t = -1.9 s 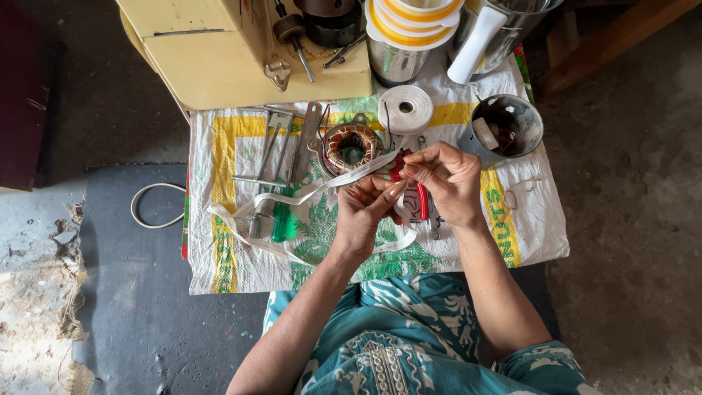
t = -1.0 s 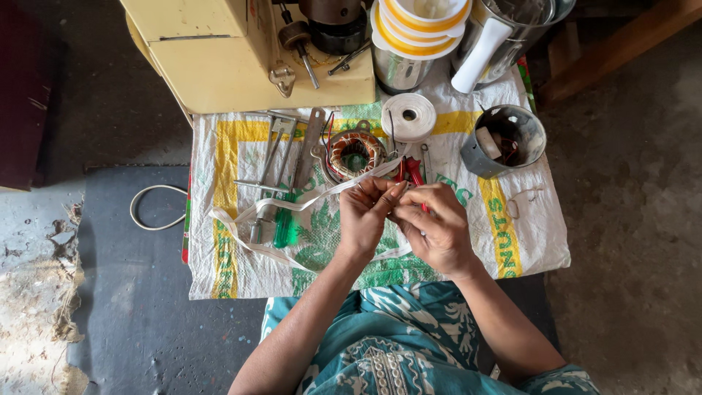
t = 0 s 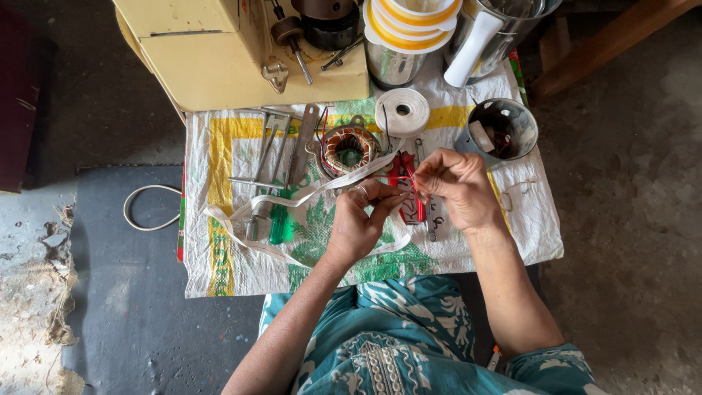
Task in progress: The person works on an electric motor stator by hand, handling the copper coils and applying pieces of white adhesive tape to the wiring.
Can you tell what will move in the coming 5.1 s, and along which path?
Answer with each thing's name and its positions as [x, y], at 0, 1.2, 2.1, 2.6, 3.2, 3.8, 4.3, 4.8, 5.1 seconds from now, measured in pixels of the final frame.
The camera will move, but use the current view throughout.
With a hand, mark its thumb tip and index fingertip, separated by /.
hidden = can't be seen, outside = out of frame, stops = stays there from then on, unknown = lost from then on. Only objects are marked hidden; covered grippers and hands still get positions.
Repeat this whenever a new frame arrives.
long white tape strip: [293, 261] [294, 261] [288, 266] [281, 261] [281, 264] [279, 264] [278, 263] [275, 261] [273, 262]
thin copper wire piece: [409, 192] [396, 195] [400, 193] [394, 180] [403, 190] [394, 188] [395, 179] [386, 185] [389, 181]
left hand: [397, 200]/[402, 195] [392, 201]/[392, 196] [397, 197]/[393, 192] [388, 183]/[385, 183] [395, 200]/[399, 193] [390, 193]/[391, 197] [368, 200]/[381, 188] [378, 189]/[374, 190] [379, 190]/[376, 190]
right hand: [418, 180]/[421, 177] [415, 198]/[405, 187] [409, 185]/[414, 187] [427, 170]/[433, 142] [408, 184]/[412, 194] [414, 187]/[423, 139] [407, 174]/[425, 195] [406, 192]/[403, 145] [401, 170]/[409, 173]

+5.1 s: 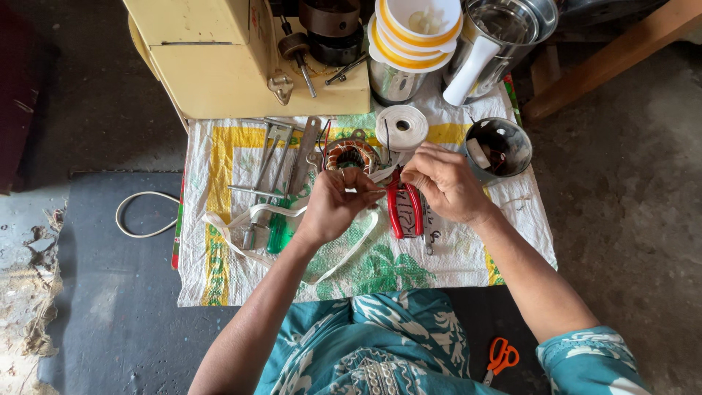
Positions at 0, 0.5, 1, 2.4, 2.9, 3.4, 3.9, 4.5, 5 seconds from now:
thin copper wire piece: [389, 187] [383, 184] [391, 180] [381, 185] [382, 183] [385, 187] [380, 187] [385, 186] [374, 187]
left hand: [379, 195]/[377, 194] [370, 189]/[369, 188] [362, 202]/[372, 183] [368, 191]/[364, 191] [343, 181]/[358, 172] [373, 198]/[370, 198] [350, 180]/[355, 178] [355, 188]/[359, 185] [357, 189]/[356, 191]
right hand: [401, 176]/[409, 179] [420, 171]/[420, 142] [409, 160]/[420, 182] [398, 176]/[391, 162] [416, 156]/[408, 181] [405, 178]/[404, 173] [409, 163]/[406, 174] [407, 183]/[409, 186] [420, 176]/[417, 146]

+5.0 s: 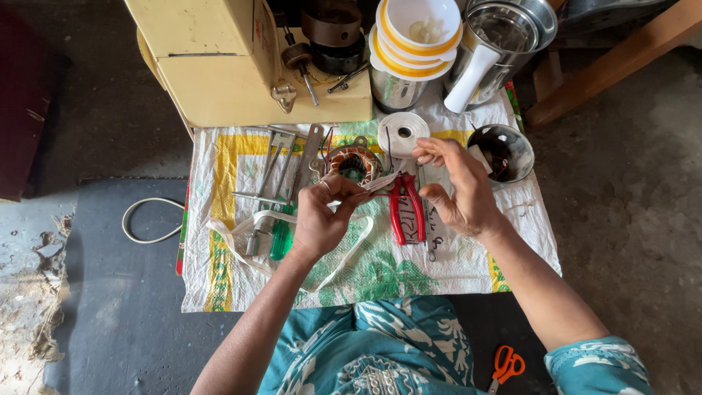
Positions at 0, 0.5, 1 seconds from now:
left hand: [359, 195]/[358, 196] [367, 202]/[365, 202] [374, 209]/[371, 207]
right hand: [419, 182]/[417, 153] [415, 185]/[411, 180] [411, 193]/[399, 186]

